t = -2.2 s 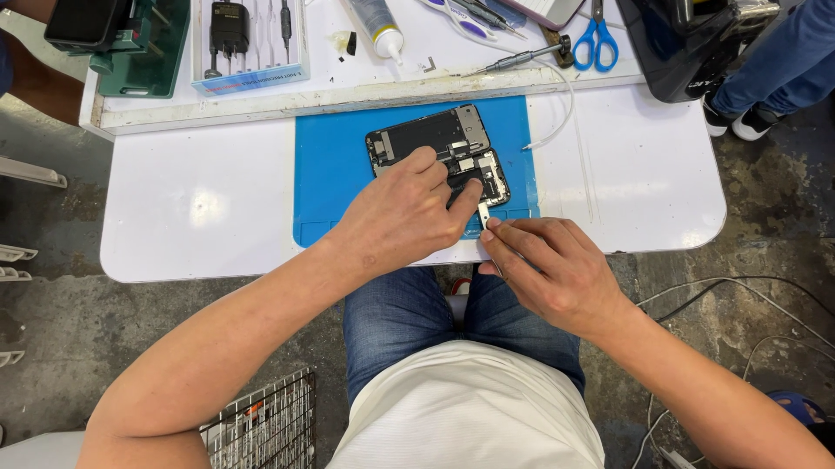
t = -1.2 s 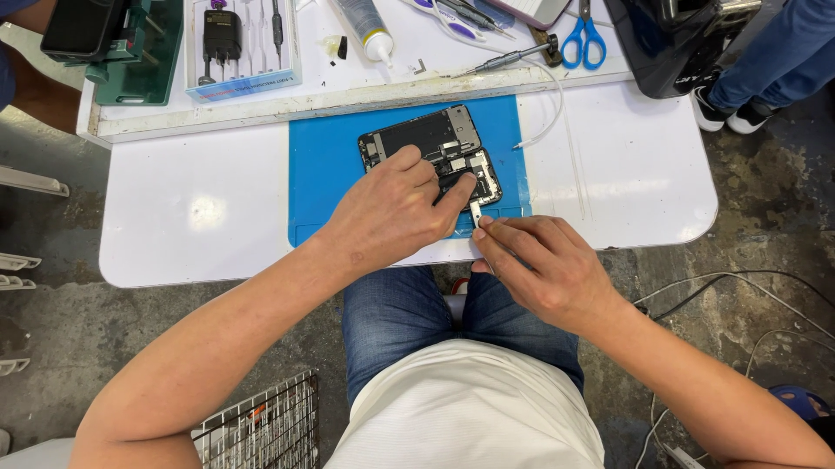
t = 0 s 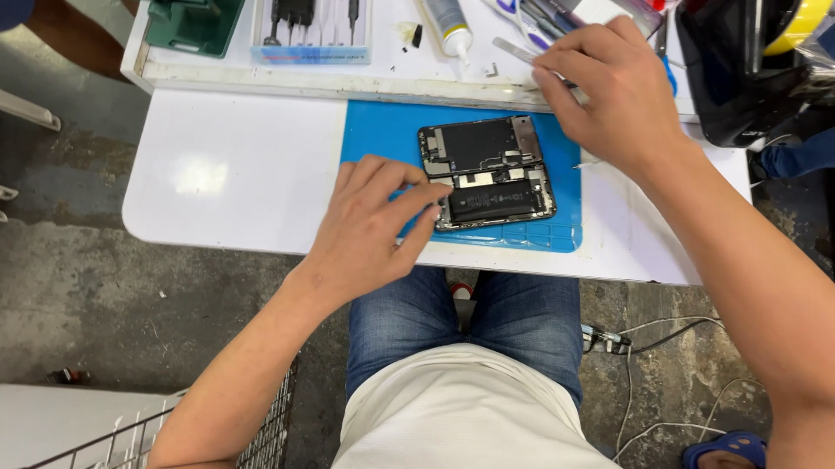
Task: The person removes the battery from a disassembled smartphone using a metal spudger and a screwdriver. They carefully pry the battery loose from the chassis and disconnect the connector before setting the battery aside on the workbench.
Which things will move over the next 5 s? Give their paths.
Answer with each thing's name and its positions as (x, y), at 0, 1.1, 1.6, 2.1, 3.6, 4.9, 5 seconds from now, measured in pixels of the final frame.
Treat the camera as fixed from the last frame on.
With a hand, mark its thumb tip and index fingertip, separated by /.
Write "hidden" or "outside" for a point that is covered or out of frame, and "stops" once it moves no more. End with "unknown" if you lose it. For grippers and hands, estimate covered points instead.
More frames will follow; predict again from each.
black phone battery: (492, 201) (473, 210) (472, 208) (475, 208) (484, 205) (501, 206) (499, 205)
opened smartphone with attached screen: (487, 173) (478, 178) (472, 178) (476, 181) (470, 188) (477, 192) (479, 190)
left hand: (436, 207)/(446, 193) (452, 229)/(444, 199) (496, 298)/(467, 245) (476, 271)/(461, 237) (475, 270)/(459, 249) (489, 276)/(456, 246) (491, 274)/(456, 245)
right hand: (536, 69)/(536, 63) (508, 206)/(511, 220) (492, 231)/(518, 229) (507, 207)/(500, 211) (488, 216)/(489, 212) (497, 236)/(480, 202) (495, 234)/(484, 208)

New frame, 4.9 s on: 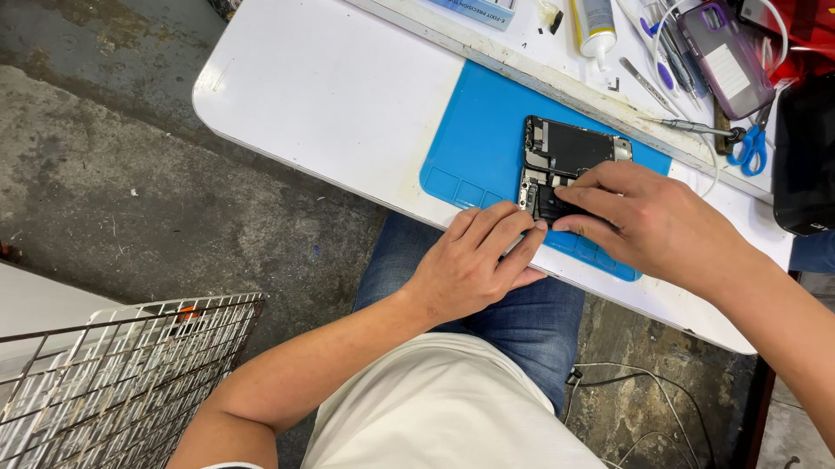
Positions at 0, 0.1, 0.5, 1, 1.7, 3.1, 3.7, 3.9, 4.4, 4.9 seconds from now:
black phone battery: (558, 206) (557, 204) (549, 203) (550, 198) (563, 199) (553, 199) (547, 199) (553, 204) (596, 226) (778, 240)
left hand: (551, 266)/(537, 227) (550, 266)/(535, 226) (549, 261)/(534, 227) (541, 262)/(533, 229) (546, 263)/(540, 230) (555, 217)/(548, 173) (558, 213)/(549, 177) (560, 216)/(551, 172) (561, 218)/(553, 174) (562, 226)/(557, 168)
right hand: (567, 231)/(561, 193) (564, 228)/(565, 199) (556, 219)/(561, 198) (560, 211)/(566, 200) (579, 221)/(565, 188) (568, 207)/(571, 185) (562, 198)/(569, 192) (561, 210)/(564, 193) (598, 238)/(595, 218) (832, 236)/(816, 226)

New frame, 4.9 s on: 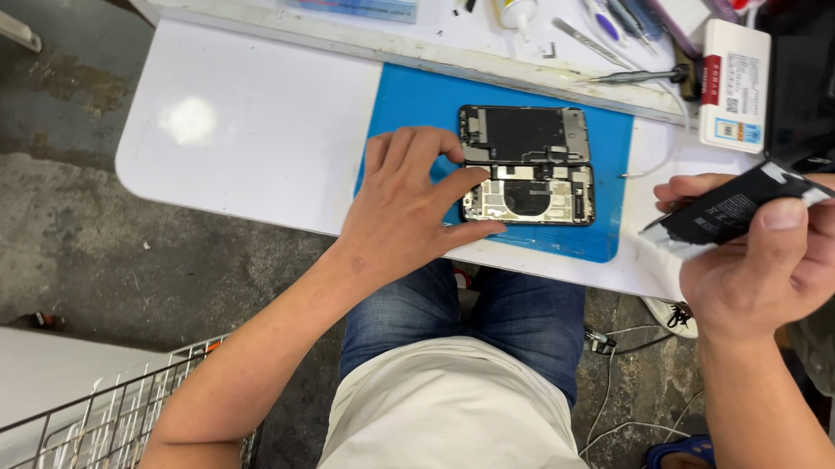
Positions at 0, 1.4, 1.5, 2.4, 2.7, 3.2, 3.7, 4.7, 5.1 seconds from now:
black phone battery: (733, 208) (383, 100) (368, 113) stops
opened smartphone with attached screen: (526, 165) (544, 154) (544, 154) (527, 154) (526, 157) (520, 157) (533, 159) (530, 171) (535, 176)
left hand: (503, 230)/(480, 174) (400, 117)/(396, 100) (419, 139)/(417, 123) (490, 209)/(453, 186) (488, 217)/(451, 184) (472, 198)/(466, 183) (482, 164)/(468, 190) (486, 199)/(477, 192) (481, 204)/(481, 191)
right hand: (782, 202)/(773, 186) (618, 239)/(613, 221) (607, 228)/(599, 219) (488, 176)/(515, 180) (494, 179)/(516, 173) (525, 187)/(528, 181) (534, 223)/(544, 200) (525, 238)/(526, 211) (527, 239)/(530, 215)

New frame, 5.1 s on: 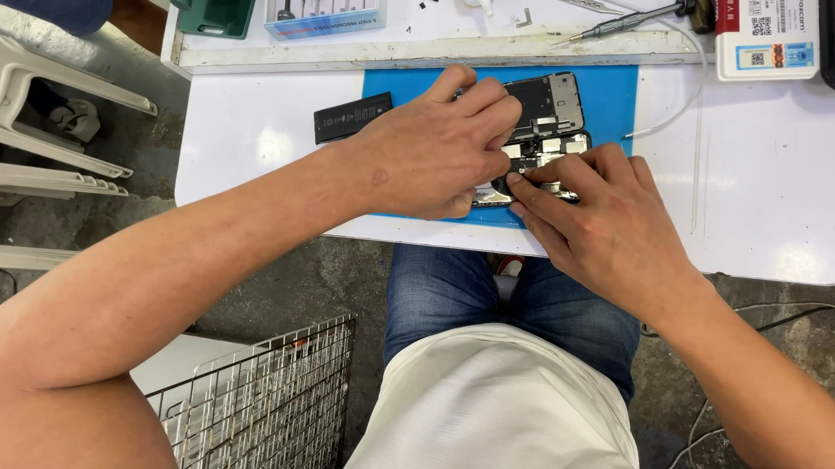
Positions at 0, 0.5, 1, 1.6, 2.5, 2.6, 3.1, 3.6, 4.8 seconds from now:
opened smartphone with attached screen: (521, 141) (522, 139) (517, 141) (521, 139) (518, 141) (521, 143) (512, 136) (495, 140) (499, 156)
left hand: (469, 178)/(465, 166) (476, 150)/(454, 171) (510, 153)/(477, 149) (469, 168)/(457, 163) (480, 156)/(467, 156) (476, 169)/(471, 156) (444, 239)/(434, 244) (346, 312)/(353, 307) (470, 211)/(445, 217)
right hand: (517, 208)/(513, 182) (521, 206)/(516, 179) (516, 208)/(514, 181) (519, 208)/(514, 178) (516, 209)/(514, 180) (518, 211)/(515, 182) (512, 212)/(510, 177) (486, 190)/(484, 182) (479, 184)/(500, 176)

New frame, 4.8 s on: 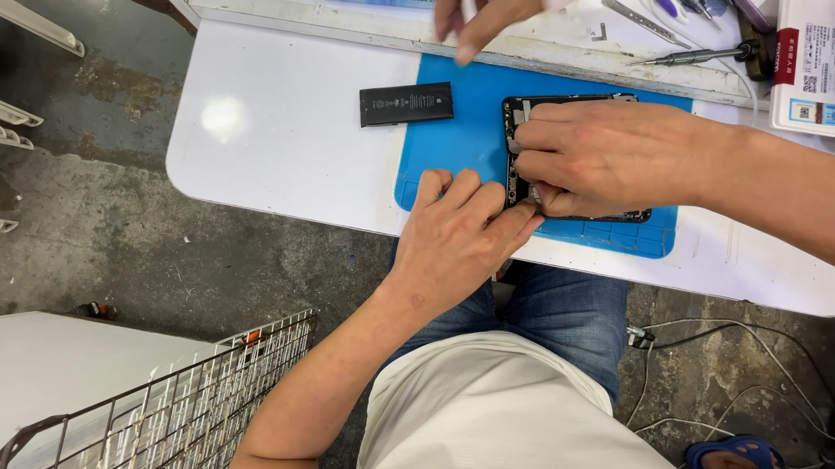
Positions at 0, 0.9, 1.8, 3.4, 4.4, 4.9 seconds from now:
opened smartphone with attached screen: (577, 159) (583, 154) (576, 141) (592, 128) stops
blue-handled screwdriver tool: hidden hidden hidden outside (640, 330) (692, 291)
left hand: (542, 211)/(514, 215) (558, 217)/(546, 184) (551, 205)/(548, 169) (502, 164)/(502, 95) (646, 341)/(643, 305) (607, 308)/(610, 281)
right hand: (537, 185)/(562, 179) (690, 367)/(695, 335) (593, 206)/(605, 177) outside (662, 360)/(631, 303) (683, 302)/(664, 271)

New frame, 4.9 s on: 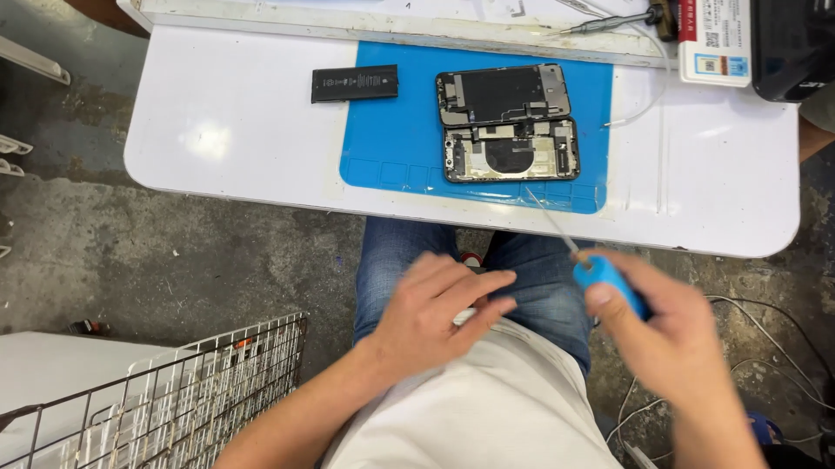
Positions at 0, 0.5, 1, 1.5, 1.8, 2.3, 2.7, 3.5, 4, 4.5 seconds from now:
blue-handled screwdriver tool: (600, 280) (581, 218) (582, 217) (581, 218) (581, 218) (580, 217) (621, 250) (609, 344) (602, 340) (614, 230)
left hand: (512, 301)/(512, 275) (481, 188)/(468, 150) (485, 184)/(471, 177) (487, 184)/(475, 177) (488, 185)/(476, 177) (487, 185)/(477, 177) (493, 207)/(481, 177) (450, 345)/(461, 337) (408, 330)/(408, 338) (383, 279)/(389, 261)
right hand: (589, 291)/(578, 262) (560, 233)/(571, 197) (559, 234)/(574, 187) (559, 236)/(574, 189) (559, 238)/(574, 190) (557, 234)/(572, 191) (596, 273)/(604, 221) (597, 379)/(563, 318) (596, 369)/(565, 311) (596, 250)/(604, 215)

